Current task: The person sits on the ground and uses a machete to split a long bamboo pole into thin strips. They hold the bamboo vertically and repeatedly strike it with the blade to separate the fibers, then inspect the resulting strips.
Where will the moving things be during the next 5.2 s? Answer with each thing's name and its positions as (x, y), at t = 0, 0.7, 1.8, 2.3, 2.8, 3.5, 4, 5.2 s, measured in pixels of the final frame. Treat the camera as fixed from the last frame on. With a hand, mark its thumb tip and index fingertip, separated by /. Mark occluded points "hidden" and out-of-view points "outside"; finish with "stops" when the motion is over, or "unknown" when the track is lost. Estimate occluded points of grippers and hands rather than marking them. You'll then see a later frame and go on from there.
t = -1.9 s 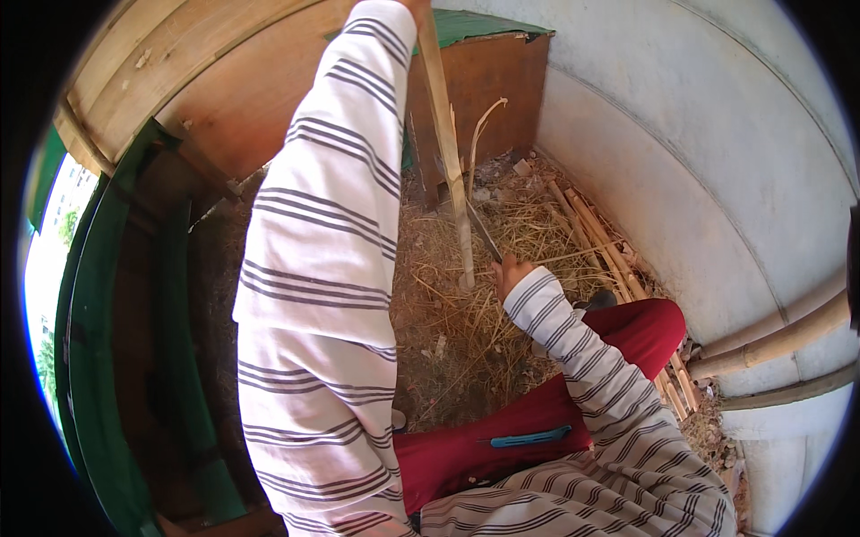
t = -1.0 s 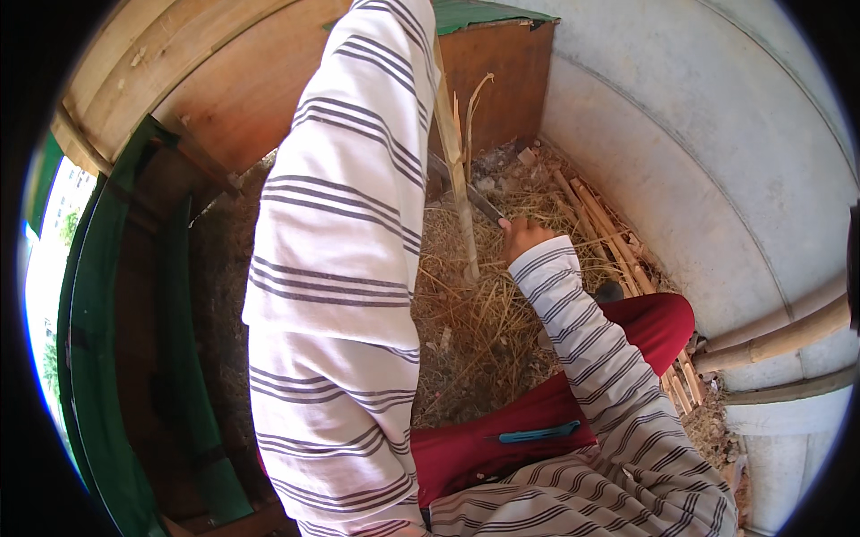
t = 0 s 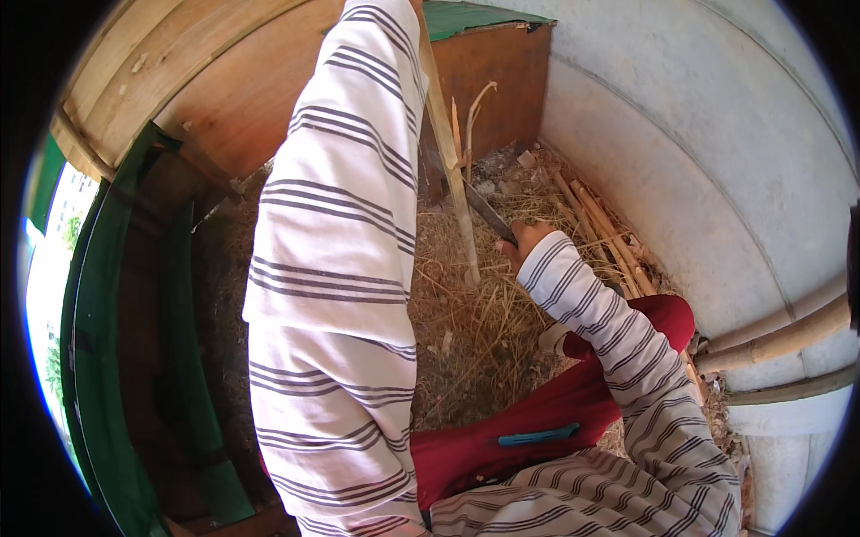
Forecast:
long bamboo strip: (449, 148) (450, 148) (436, 145) (441, 150) (429, 150) (419, 161) (433, 154) (427, 152)
machete: (484, 208) (486, 233) (477, 216) (482, 247) (483, 238) (456, 193) (482, 254) (478, 252)
right hand: (502, 241)/(523, 245) (502, 268)/(514, 257) (498, 237)/(525, 247) (495, 279)/(509, 275) (499, 254)/(514, 274) (477, 239)/(488, 245) (505, 272)/(520, 278) (496, 268)/(516, 273)

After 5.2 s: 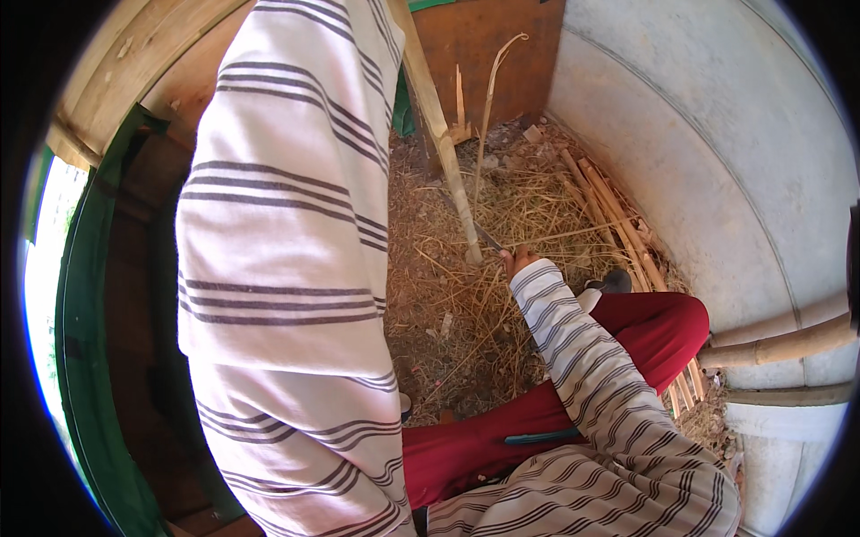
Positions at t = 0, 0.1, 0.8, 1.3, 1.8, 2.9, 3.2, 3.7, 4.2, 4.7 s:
machete: (484, 232) (484, 232) (489, 227) (493, 242) (490, 246) (490, 245) (491, 241) (489, 236) (487, 98) (489, 248)
right hand: (503, 251)/(524, 255) (503, 251)/(523, 252) (510, 238)/(526, 261) (495, 264)/(509, 287) (490, 257)/(499, 285) (500, 268)/(513, 281) (513, 263)/(526, 266) (502, 258)/(522, 262) (519, 152)/(541, 173) (504, 268)/(513, 269)

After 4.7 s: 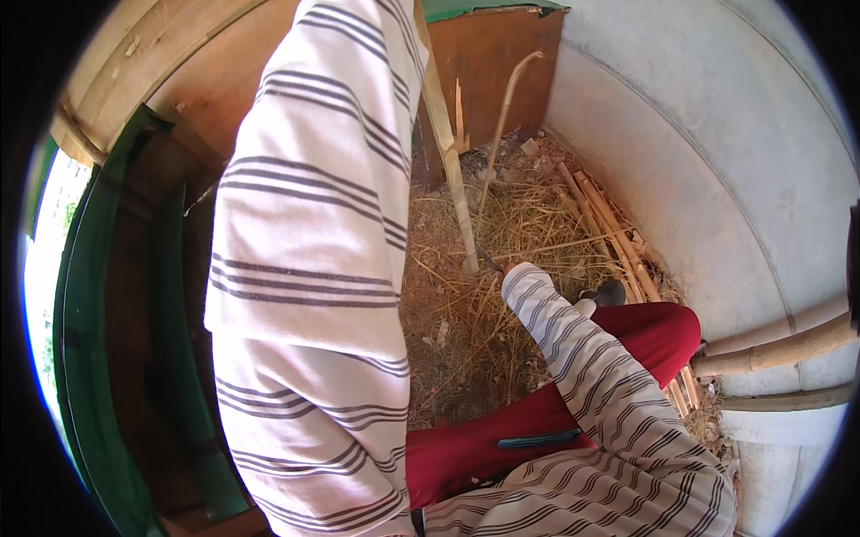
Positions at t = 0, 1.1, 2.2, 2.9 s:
long bamboo strip: (443, 134) (432, 140) (434, 142) (411, 140)
machete: (486, 258) (490, 275) (496, 277) (482, 252)

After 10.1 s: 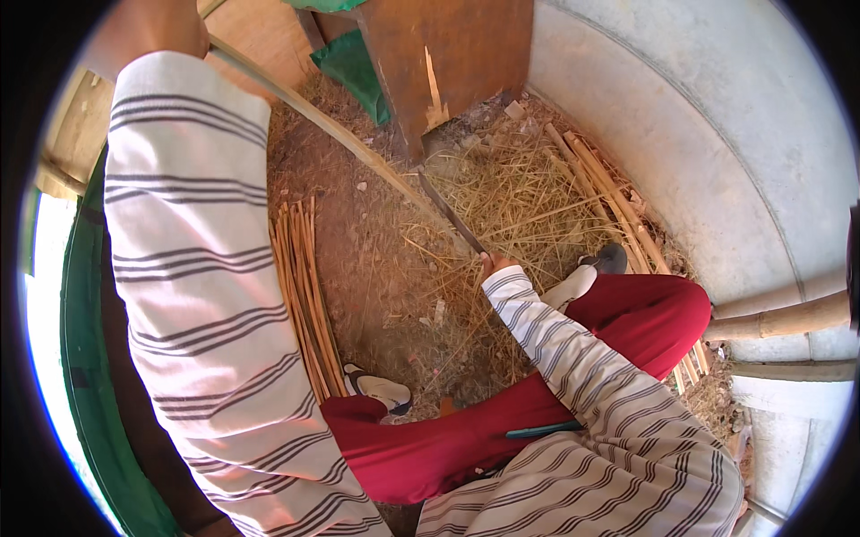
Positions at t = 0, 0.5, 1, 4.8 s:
machete: (454, 220) (465, 231) (481, 257) (435, 210)
right hand: (484, 252)/(490, 260) (487, 265)/(497, 272) (494, 285)/(503, 289) (471, 258)/(481, 276)

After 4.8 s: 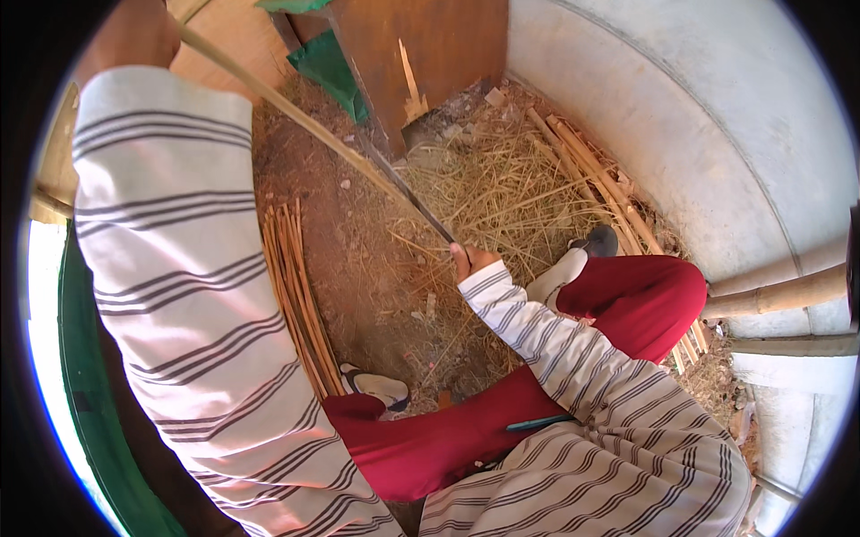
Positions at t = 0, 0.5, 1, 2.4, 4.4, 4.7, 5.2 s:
long bamboo strip: hidden hidden hidden (227, 129) hidden (254, 280) (409, 212)
machete: (417, 203) (463, 245) (478, 260) (407, 154) (469, 242) (424, 195) (453, 83)
right hand: (455, 249)/(467, 267) (478, 268)/(492, 281) (496, 276)/(507, 292) (459, 219)/(463, 238) (487, 268)/(498, 277) (481, 208)/(458, 247) (491, 153)/(499, 202)

